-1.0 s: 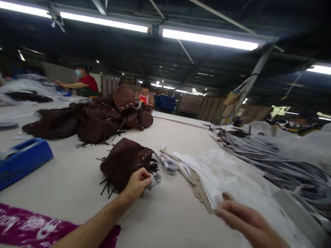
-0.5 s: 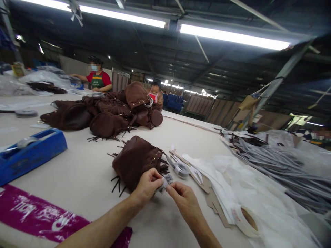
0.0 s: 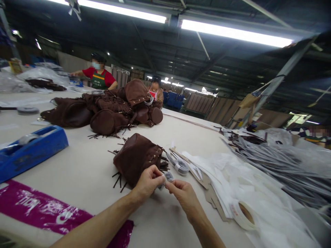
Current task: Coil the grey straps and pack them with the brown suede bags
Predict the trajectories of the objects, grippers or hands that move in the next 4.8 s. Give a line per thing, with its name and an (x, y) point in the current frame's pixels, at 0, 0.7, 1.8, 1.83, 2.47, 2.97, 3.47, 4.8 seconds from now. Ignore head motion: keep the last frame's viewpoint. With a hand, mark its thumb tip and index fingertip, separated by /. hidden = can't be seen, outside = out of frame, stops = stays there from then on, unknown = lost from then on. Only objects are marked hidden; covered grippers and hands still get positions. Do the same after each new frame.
brown fringed suede bag: (138, 158) (138, 158) (138, 158) (138, 158) (138, 158) (138, 158) (139, 159) (154, 154)
coiled grey strap: (167, 178) (167, 180) (171, 183) (171, 183) (173, 198) (160, 223) (161, 215) (87, 174)
coiled grey strap: (182, 167) (182, 167) (182, 167) (182, 167) (182, 167) (182, 167) (182, 167) (187, 171)
left hand: (166, 178)/(161, 178) (167, 178)/(161, 179) (169, 185)/(167, 177) (169, 185)/(168, 180) (167, 199)/(170, 205) (162, 218)/(152, 214) (162, 205)/(152, 202) (146, 158)/(144, 153)
right hand: (166, 183)/(169, 193) (167, 183)/(173, 183) (172, 186)/(170, 190) (172, 186)/(170, 190) (173, 197)/(171, 213) (175, 187)/(171, 193) (164, 172)/(161, 167) (178, 195)/(173, 191)

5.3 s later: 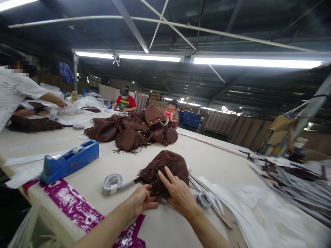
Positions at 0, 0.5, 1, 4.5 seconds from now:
left hand: (151, 202)/(157, 187) (150, 198)/(153, 188) (160, 178)/(158, 184) unknown
right hand: (173, 199)/(159, 173) (171, 162)/(171, 164) (164, 184)/(160, 179) (168, 244)/outside

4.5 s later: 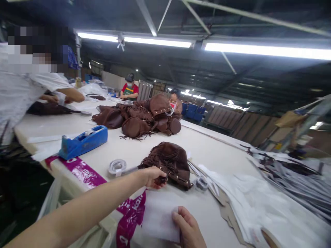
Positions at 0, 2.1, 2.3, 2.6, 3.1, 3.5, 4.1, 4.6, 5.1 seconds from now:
white tissue wrapping sheet: (159, 217) (163, 186) (162, 186) (161, 188) (161, 191) (163, 190) (159, 187) (161, 184) (161, 188)
right hand: (171, 210)/(170, 215) (170, 178)/(167, 178) (170, 182)/(168, 179) (167, 179)/(168, 183) (169, 178)/(167, 180) (170, 180)/(170, 183) (162, 181)/(165, 185) (163, 180)/(164, 181) (161, 184)/(162, 179)

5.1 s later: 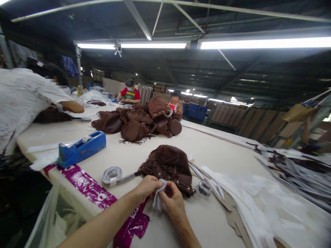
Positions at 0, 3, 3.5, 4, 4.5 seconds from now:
white tissue wrapping sheet: (159, 194) hidden hidden (162, 187) (166, 186)
right hand: (158, 190)/(160, 185) outside unknown

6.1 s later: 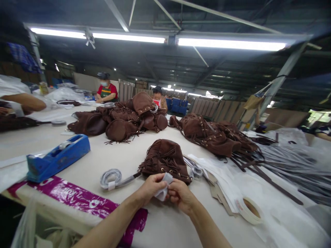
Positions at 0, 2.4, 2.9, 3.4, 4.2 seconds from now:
brown fringed suede bag: (164, 160) (81, 120) stops
white tissue wrapping sheet: (164, 187) (71, 108) hidden hidden hidden
brown fringed suede bag: (121, 130) (122, 129) (143, 151) (158, 170) (157, 174)
long grey strap: hidden hidden hidden (180, 180) (172, 199)
left hand: (171, 184)/(171, 181) (115, 130)/(123, 122) (156, 167)/(154, 169) (131, 171)/(136, 174) (152, 173)/(162, 165)

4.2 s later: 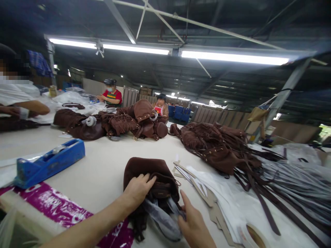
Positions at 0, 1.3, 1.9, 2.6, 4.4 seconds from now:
brown fringed suede bag: (150, 187) (147, 170) (147, 170) (147, 170) (145, 167)
long grey strap: (164, 219) outside outside (175, 242) outside
left hand: (145, 186)/(157, 178) (143, 159)/(149, 150) (169, 204)/(179, 203) (165, 207)/(172, 206) (165, 193)/(166, 197)
right hand: (180, 217)/(179, 190) outside outside (179, 232)/(172, 235) unknown

